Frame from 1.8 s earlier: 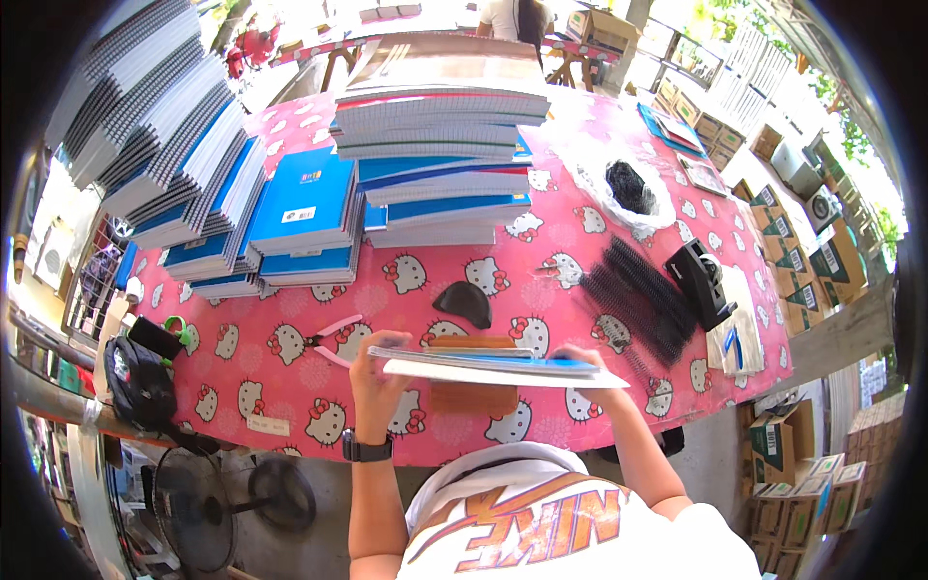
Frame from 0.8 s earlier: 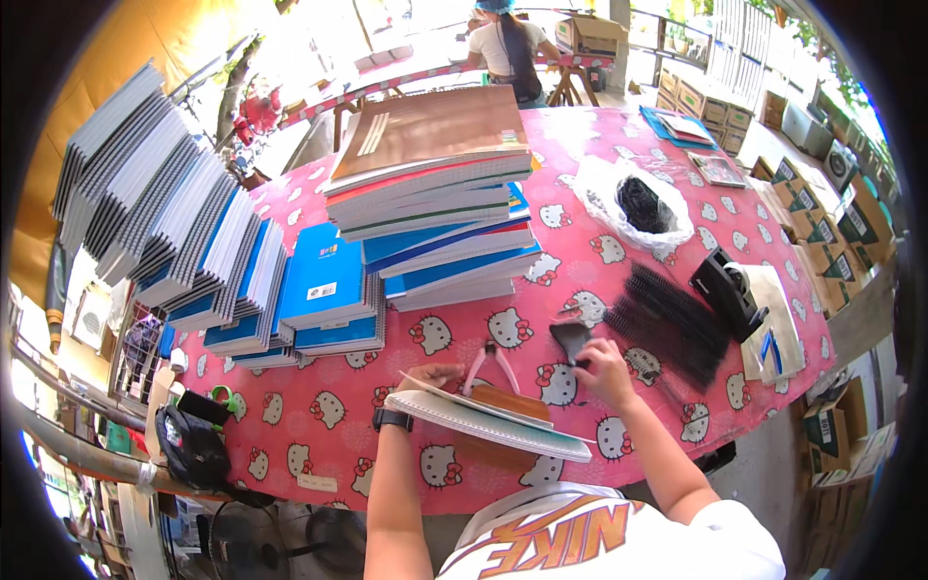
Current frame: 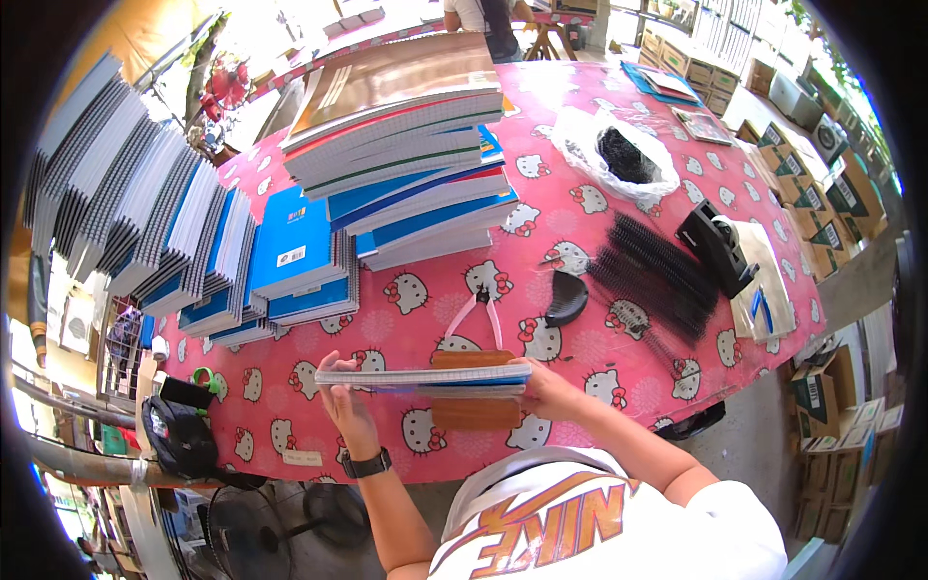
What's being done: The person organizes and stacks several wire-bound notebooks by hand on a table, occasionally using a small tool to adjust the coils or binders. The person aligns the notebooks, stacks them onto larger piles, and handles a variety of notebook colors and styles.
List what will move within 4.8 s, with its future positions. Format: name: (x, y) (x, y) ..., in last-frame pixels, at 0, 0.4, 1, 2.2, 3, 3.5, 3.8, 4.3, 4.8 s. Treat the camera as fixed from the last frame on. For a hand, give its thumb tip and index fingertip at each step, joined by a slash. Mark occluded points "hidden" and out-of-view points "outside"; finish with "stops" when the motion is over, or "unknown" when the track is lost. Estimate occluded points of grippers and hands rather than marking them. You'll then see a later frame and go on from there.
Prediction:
black rubber coil-spinning pad: (566, 297) (566, 297) (566, 297) (566, 297) (556, 304) (547, 363) (525, 357) (503, 340) (493, 345)
black spiral binding coil: hidden hidden hidden (576, 367) (563, 382) (568, 385) (555, 385) (550, 374) (556, 375)
left hand: (335, 383)/(334, 357) (328, 373)/(335, 365) (331, 360)/(345, 358) (539, 383)/(528, 351) (550, 386)/(539, 375) (508, 388)/(485, 371) (502, 390)/(479, 380) (487, 382)/(462, 369) (470, 377)/(429, 337)
right hand: (523, 400)/(506, 369) (608, 323)/(614, 308) (635, 288)/(635, 270) (563, 369)/(544, 349) (562, 328)/(551, 286) (588, 359)/(534, 359) (560, 377)/(529, 353) (518, 371)/(502, 334) (505, 351)/(483, 333)

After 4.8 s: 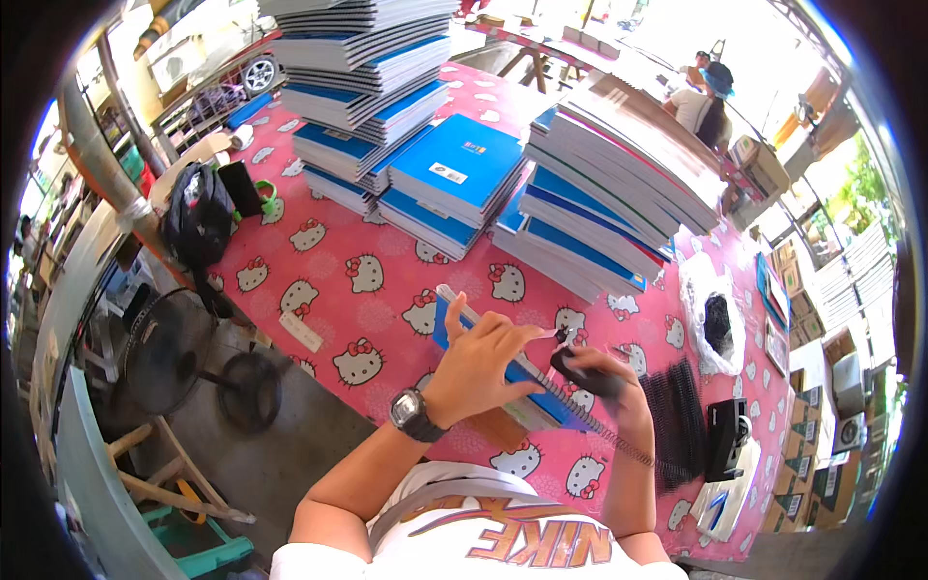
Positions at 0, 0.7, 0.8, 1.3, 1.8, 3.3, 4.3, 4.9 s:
blue-covered notebook: (508, 370) (509, 373) (514, 379) (516, 379) (519, 379) (536, 392) (528, 392) (575, 407)
black rubber coil-spinning pad: (586, 376) (568, 350) (553, 370) (546, 347) (541, 329) (517, 356) (516, 336) (576, 358)
black spiral binding coil: (603, 432) (558, 407) (568, 423) (553, 406) (547, 392) hidden (548, 392) (602, 409)
left hand: (539, 385)/(544, 332) (456, 320)/(461, 299) (455, 326)/(461, 312) (467, 308)/(469, 306) (466, 311)/(476, 301) (482, 310)/(492, 303) (470, 323)/(479, 307) (567, 399)/(575, 383)
right hand: (588, 387)/(571, 362) (579, 379)/(551, 344) (580, 387)/(547, 352) (551, 363)/(547, 333) (548, 356)/(531, 323) (522, 394)/(524, 326) (534, 343)/(510, 325) (581, 414)/(601, 392)

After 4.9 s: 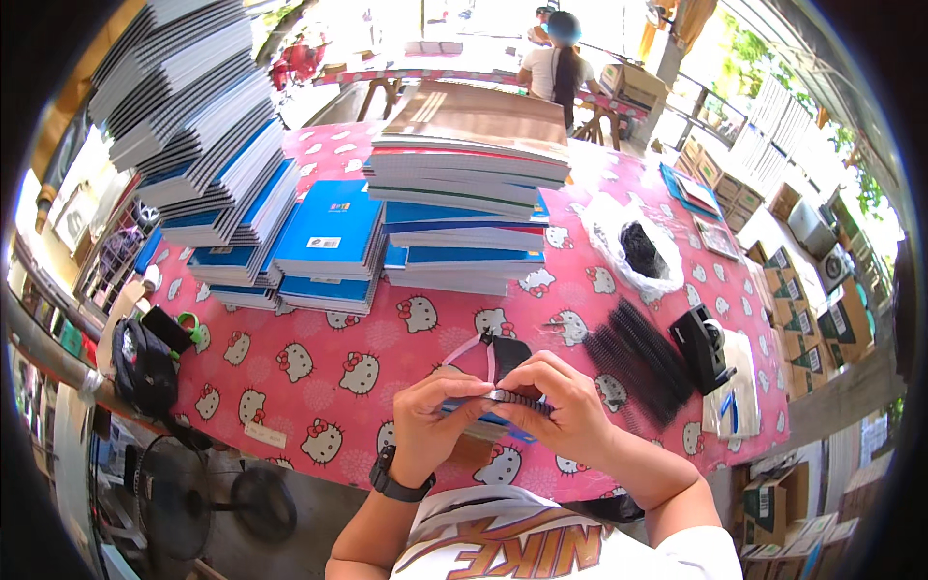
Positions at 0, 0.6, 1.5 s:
blue-covered notebook: (490, 410) (461, 423) (268, 407)
black spiral binding coil: (518, 400) (467, 403) hidden
left hand: (484, 404)/(482, 388) (484, 408)/(474, 392) (312, 402)/(279, 393)
right hand: (495, 415)/(504, 388) (485, 420)/(485, 400) (492, 416)/(480, 390)

